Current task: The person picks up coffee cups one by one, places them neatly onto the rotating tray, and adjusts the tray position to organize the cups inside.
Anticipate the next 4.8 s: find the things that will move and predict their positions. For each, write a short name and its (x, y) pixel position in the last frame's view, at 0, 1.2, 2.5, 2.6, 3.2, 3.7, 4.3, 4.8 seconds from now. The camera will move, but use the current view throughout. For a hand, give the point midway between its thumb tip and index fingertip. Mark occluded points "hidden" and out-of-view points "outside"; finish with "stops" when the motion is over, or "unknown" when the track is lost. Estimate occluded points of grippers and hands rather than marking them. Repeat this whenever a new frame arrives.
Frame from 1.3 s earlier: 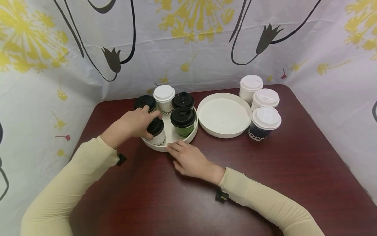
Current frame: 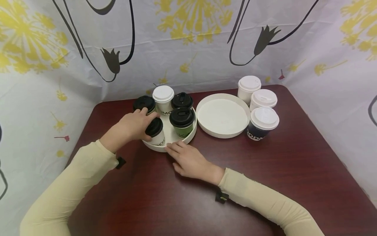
dark coffee cup with white lid: (262, 124) (262, 124) (262, 124) (262, 124) (260, 124) (260, 123) (261, 117) (253, 112)
left hand: (159, 128) (179, 128) (219, 143) (220, 143) (220, 143) (219, 143) stops
right hand: (172, 155) (195, 147) (263, 117) (265, 117) (264, 117) (265, 116) (267, 110) (259, 105)

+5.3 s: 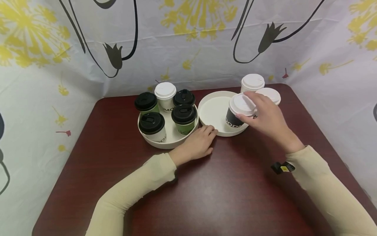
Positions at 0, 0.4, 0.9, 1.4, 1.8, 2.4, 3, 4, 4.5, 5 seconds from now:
dark coffee cup with white lid: (239, 111) (232, 116) (230, 117) (229, 118) (229, 118) (230, 118) (230, 118) (220, 115) (217, 115) (213, 113)
left hand: (218, 139) (218, 139) (218, 139) (218, 139) (218, 139) (218, 139) (217, 139) (226, 146) (223, 144) (222, 144)
right hand: (244, 105) (236, 109) (233, 112) (232, 113) (231, 113) (236, 113) (249, 130) (241, 142) (245, 138) (247, 137)

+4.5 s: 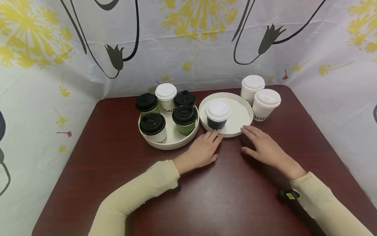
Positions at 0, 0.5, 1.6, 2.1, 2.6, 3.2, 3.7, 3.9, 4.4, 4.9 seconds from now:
dark coffee cup with white lid: (217, 115) (214, 113) (208, 105) (208, 102) (209, 99) (211, 96) stops
right hand: (246, 139) (247, 138) (245, 139) (238, 143) (239, 143) (246, 139) (246, 138) (249, 134) (269, 105) (269, 98)

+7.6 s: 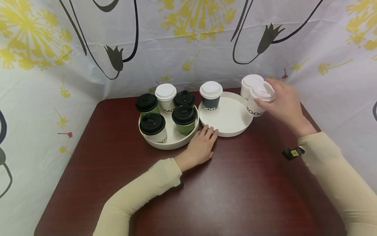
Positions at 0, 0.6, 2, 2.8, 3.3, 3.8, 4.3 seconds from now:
white coffee cup with white lid: (259, 100) (245, 104) (229, 116) stops
right hand: (264, 89) (249, 95) (232, 110) (231, 113) (237, 116) (248, 130) (248, 134)

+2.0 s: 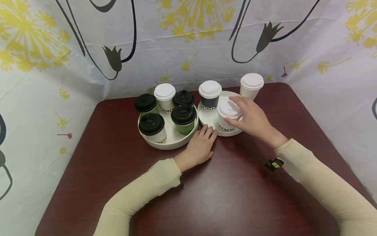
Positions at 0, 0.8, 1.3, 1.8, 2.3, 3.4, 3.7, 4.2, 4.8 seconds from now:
dark coffee cup with white lid: (210, 95) (210, 95) (210, 95) (210, 95) (211, 94) (217, 91) (219, 90) (224, 90) (228, 91)
white coffee cup with white lid: (229, 115) (228, 117) (229, 117) (229, 117) (226, 116) (219, 115) (216, 114) (212, 112) (210, 109)
right hand: (231, 109) (230, 112) (236, 115) (248, 129) (247, 133) (248, 134) (251, 130) (249, 134) (244, 139)

